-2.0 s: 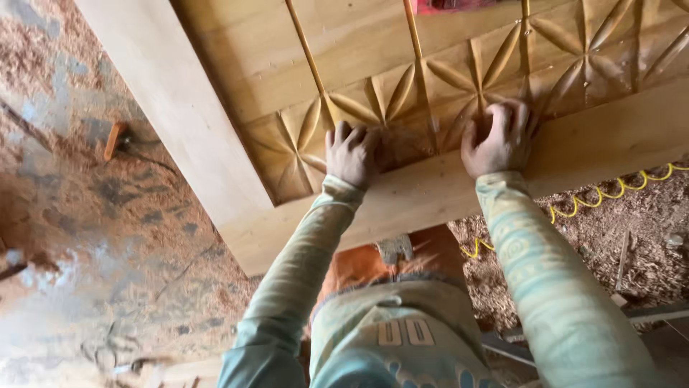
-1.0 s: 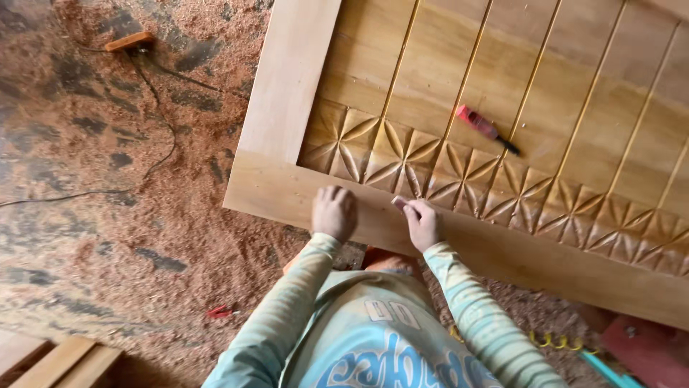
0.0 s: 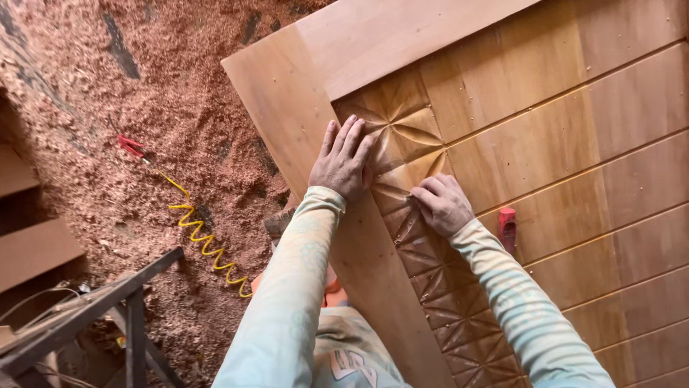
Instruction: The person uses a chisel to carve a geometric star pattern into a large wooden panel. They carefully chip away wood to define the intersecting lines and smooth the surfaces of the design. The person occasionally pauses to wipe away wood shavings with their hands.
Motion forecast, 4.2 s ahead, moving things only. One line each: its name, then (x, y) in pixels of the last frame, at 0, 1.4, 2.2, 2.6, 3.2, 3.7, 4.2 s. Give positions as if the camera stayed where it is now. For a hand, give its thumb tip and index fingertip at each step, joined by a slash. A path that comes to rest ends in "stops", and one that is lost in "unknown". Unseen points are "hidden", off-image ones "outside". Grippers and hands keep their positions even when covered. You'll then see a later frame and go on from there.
right hand: (416, 203)/(414, 195) (413, 209)/(408, 203) (410, 212)/(403, 201) (405, 218)/(395, 208) (403, 224)/(396, 213) (410, 220)/(404, 208) (407, 222)/(402, 208)

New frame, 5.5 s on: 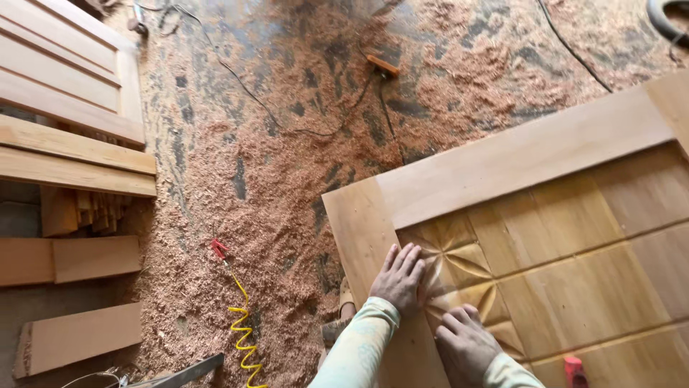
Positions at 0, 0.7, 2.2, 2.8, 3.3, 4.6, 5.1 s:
right hand: (452, 347)/(445, 332) (460, 347)/(455, 336) (466, 332)/(468, 326) (461, 324)/(464, 318) (457, 331)/(458, 321) (461, 340)/(457, 326) (481, 346)/(488, 328)

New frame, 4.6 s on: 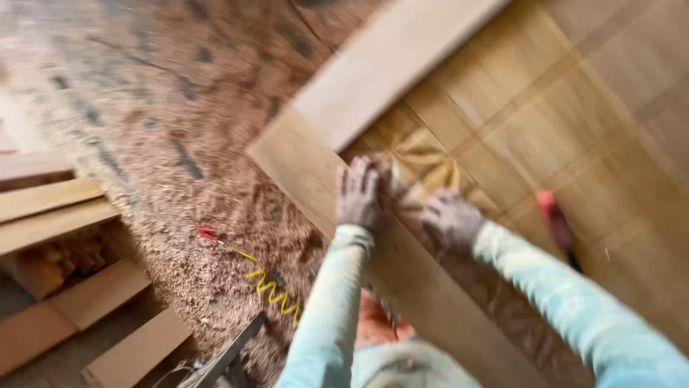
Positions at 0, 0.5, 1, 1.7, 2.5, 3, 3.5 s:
left hand: (383, 192)/(373, 171) (383, 190)/(377, 171) (448, 228)/(442, 205) (442, 223)/(437, 211) (442, 228)/(444, 217) (438, 222)/(435, 213) (440, 224)/(434, 215)
right hand: (434, 228)/(426, 217) (450, 227)/(452, 209) (512, 302)/(550, 308) (508, 306)/(546, 312) (501, 317)/(537, 318) stops

